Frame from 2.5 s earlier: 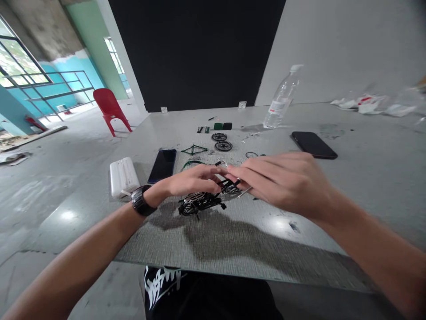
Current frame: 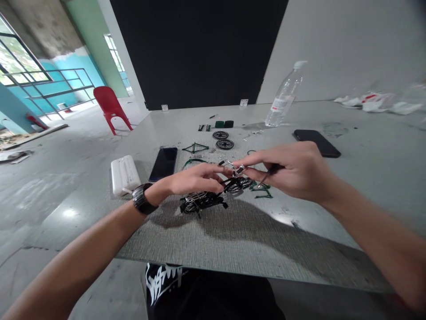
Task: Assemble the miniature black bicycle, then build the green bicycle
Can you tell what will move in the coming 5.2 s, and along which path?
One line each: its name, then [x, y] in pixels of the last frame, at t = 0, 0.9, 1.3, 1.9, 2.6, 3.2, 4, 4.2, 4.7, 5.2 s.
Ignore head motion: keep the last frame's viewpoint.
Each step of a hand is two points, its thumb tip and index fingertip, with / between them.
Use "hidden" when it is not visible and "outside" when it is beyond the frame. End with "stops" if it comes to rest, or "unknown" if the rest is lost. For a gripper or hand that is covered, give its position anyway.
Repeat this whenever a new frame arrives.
miniature black bicycle: [213, 193] [213, 192] [213, 192] [213, 191] [213, 191] [214, 188] [208, 187] [208, 186] [207, 183] [209, 181]
small black-handled screwdriver: [268, 174] [262, 176] [261, 175] [258, 172] [253, 173] [261, 167] [246, 180] [250, 178] [251, 177] [254, 175]
left hand: [227, 189]/[237, 179] [227, 188]/[238, 178] [227, 189]/[237, 177] [227, 187]/[235, 176] [227, 186]/[232, 181] [214, 176]/[227, 177] [208, 176]/[220, 173] [208, 171]/[217, 166] [207, 169]/[214, 162] [210, 167]/[221, 163]
right hand: [246, 167]/[237, 169] [243, 177]/[238, 176] [242, 176]/[234, 173] [241, 171]/[235, 172] [244, 170]/[227, 171] [238, 164]/[230, 156] [234, 181]/[232, 187] [234, 178]/[232, 184] [231, 177]/[231, 179] [228, 178]/[230, 169]

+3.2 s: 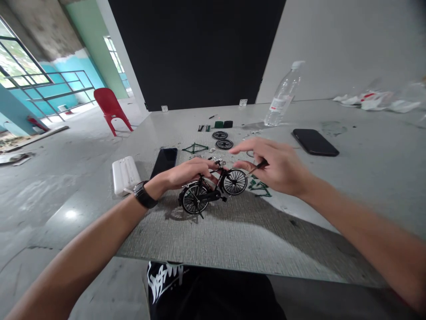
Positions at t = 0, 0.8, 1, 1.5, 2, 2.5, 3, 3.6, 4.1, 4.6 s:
miniature black bicycle: [213, 188] [207, 187] [208, 185] [207, 183] [209, 181] [216, 172] [218, 191] stops
small black-handled screwdriver: [258, 166] [245, 179] [248, 177] [249, 176] [252, 174] [269, 165] [263, 169] stops
left hand: [213, 175]/[226, 176] [207, 176]/[219, 173] [207, 171]/[216, 166] [207, 168]/[213, 162] [209, 167]/[220, 163] [215, 169]/[234, 153] [230, 185]/[231, 165] [229, 193]/[231, 167] [228, 185]/[230, 162] [229, 184]/[234, 159]
right hand: [237, 163]/[229, 156] [233, 180]/[232, 187] [233, 178]/[231, 184] [230, 176]/[230, 179] [227, 177]/[229, 168] [237, 168]/[240, 155] [233, 169]/[236, 163] [233, 173]/[237, 165] [234, 171]/[235, 169] [235, 169]/[233, 166]

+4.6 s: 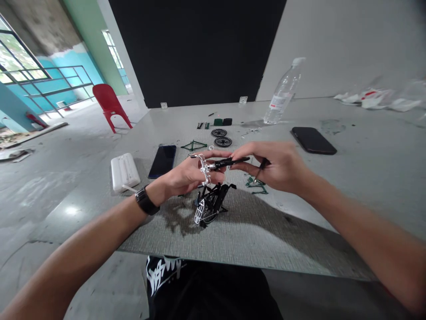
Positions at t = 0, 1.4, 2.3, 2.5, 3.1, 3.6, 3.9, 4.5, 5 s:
miniature black bicycle: [213, 188] [207, 191] [212, 191] [214, 195] [213, 196] [211, 195] stops
small black-handled screwdriver: [262, 166] hidden [274, 161] [273, 167] stops
left hand: [225, 181]/[231, 156] [219, 183]/[226, 165] [216, 205]/[237, 154] [218, 213]/[243, 155] [222, 216]/[248, 154] [220, 214]/[247, 156] [217, 213]/[244, 153] [216, 210]/[242, 154] [216, 209]/[238, 155]
right hand: [232, 166]/[230, 163] [236, 172]/[231, 172] [233, 156]/[230, 156] [232, 165]/[225, 164] [234, 166]/[228, 166] [234, 167]/[228, 167] [233, 170]/[225, 168] [235, 172]/[228, 170] [237, 174]/[227, 172]

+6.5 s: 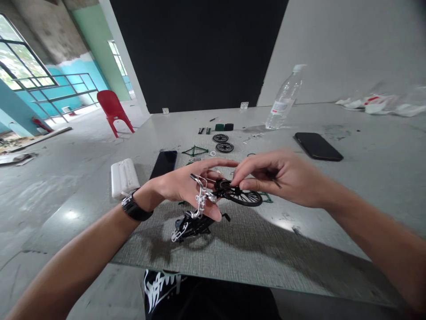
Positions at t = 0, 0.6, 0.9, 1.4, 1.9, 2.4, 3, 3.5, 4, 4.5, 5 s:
miniature black bicycle: [211, 204] [211, 207] [211, 207] [216, 212] [217, 202] [216, 206] [216, 209] [218, 208] [215, 194] [218, 205] [218, 206]
small black-handled screwdriver: [273, 177] hidden hidden hidden hidden [263, 181] [261, 183] [266, 177] [271, 171] hidden hidden
left hand: [221, 223]/[242, 165] [220, 227]/[243, 165] [221, 229]/[245, 167] [228, 234]/[247, 173] [229, 221]/[239, 167] [230, 220]/[236, 167] [233, 226]/[237, 169] [235, 224]/[240, 168] [234, 210]/[234, 155] [236, 218]/[236, 160] [236, 219]/[238, 162]
right hand: [240, 192]/[231, 185] [239, 193]/[225, 185] [241, 197]/[229, 189] [233, 193]/[227, 186] [229, 179]/[224, 176] [227, 179]/[217, 174] [228, 183]/[220, 181] [229, 174]/[226, 173] [234, 176]/[223, 164] [231, 179]/[222, 174] [231, 181]/[217, 173]

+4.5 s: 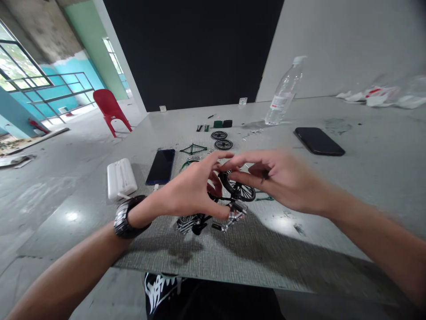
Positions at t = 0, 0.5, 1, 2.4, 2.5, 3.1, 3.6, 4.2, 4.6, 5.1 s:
miniature black bicycle: [217, 205] [217, 206] [218, 209] [228, 222] [228, 222] [229, 218] [228, 215] [225, 201] [217, 186] [211, 183]
small black-handled screwdriver: hidden hidden hidden hidden hidden hidden hidden [268, 170] [269, 182] [262, 178]
left hand: [237, 218]/[236, 157] [237, 219]/[237, 160] [238, 222]/[238, 162] [243, 242]/[248, 178] [243, 242]/[248, 178] [244, 238]/[233, 196] [245, 238]/[237, 197] [244, 219]/[236, 157] [237, 196]/[232, 154] [231, 181]/[232, 157]
right hand: [231, 178]/[220, 172] [230, 179]/[216, 171] [229, 180]/[219, 178] [232, 199]/[224, 198] [232, 199]/[225, 198] [231, 199]/[230, 199] [231, 195]/[231, 193] [232, 177]/[228, 174] [234, 192]/[217, 164] [231, 177]/[219, 166]

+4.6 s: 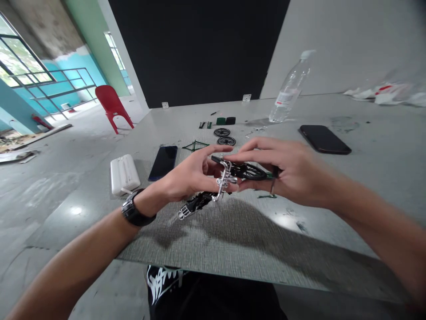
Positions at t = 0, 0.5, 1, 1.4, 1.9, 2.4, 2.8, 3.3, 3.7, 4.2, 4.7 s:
miniature black bicycle: [221, 182] [214, 179] [214, 179] [214, 176] [218, 178] [219, 178] [218, 178] [233, 154] [229, 153] [213, 119] [193, 120]
small black-handled screwdriver: [274, 179] [267, 175] [260, 179] [263, 174] [281, 165] hidden hidden hidden hidden hidden hidden
left hand: [241, 193]/[236, 151] [235, 177]/[236, 154] [236, 168]/[234, 155] [235, 162]/[231, 157] [228, 157]/[232, 168] [225, 148]/[232, 174] [227, 151]/[236, 175] [219, 144]/[225, 144] [222, 150]/[218, 141] [208, 118]/[208, 106] [188, 119]/[188, 115]
right hand: [238, 188]/[221, 161] [235, 174]/[223, 162] [237, 167]/[225, 158] [240, 163]/[228, 155] [241, 165]/[238, 158] [243, 165]/[237, 158] [240, 172]/[238, 161] [250, 144]/[249, 143] [247, 142]/[245, 146] [228, 124]/[229, 117] [201, 125]/[200, 120]

